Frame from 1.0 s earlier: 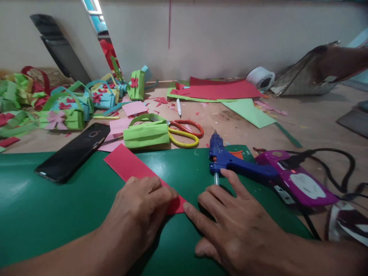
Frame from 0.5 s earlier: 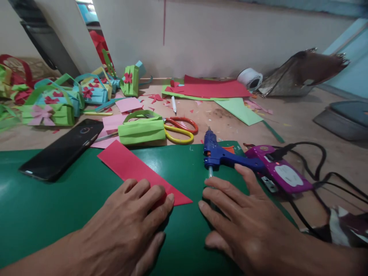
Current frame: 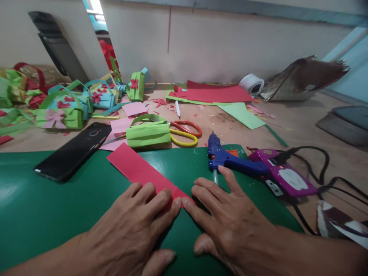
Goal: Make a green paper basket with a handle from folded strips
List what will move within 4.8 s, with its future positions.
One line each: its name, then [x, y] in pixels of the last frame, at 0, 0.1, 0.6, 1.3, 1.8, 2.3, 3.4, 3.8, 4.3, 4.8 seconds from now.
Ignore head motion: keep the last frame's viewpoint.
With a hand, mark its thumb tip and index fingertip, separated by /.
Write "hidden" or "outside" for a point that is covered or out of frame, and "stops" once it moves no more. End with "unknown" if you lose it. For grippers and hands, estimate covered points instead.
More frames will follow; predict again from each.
red paper strip: [147, 175] [146, 176] [146, 179] [131, 155] [126, 159] [117, 164] [84, 140] [94, 147] [93, 150] [97, 150]
scissors with yellow and red handles: [174, 133] [174, 133] [174, 133] [174, 133] [180, 137] [199, 101] [184, 180] [178, 192] [180, 202] [174, 211]
left hand: [169, 248]/[181, 208] [163, 245]/[175, 210] [141, 228]/[156, 216] [160, 162]/[149, 173] [140, 161]/[144, 168] [112, 153]/[135, 169] [72, 126]/[103, 143] [87, 136]/[112, 168] [86, 140]/[108, 175] [90, 140]/[115, 171]
right hand: [184, 237]/[182, 200] [186, 231]/[186, 204] [190, 214]/[194, 219] [161, 185]/[161, 184] [174, 131]/[175, 123] [185, 104]/[189, 106] [163, 214]/[166, 188] [156, 239]/[159, 195] [149, 260]/[162, 206] unknown

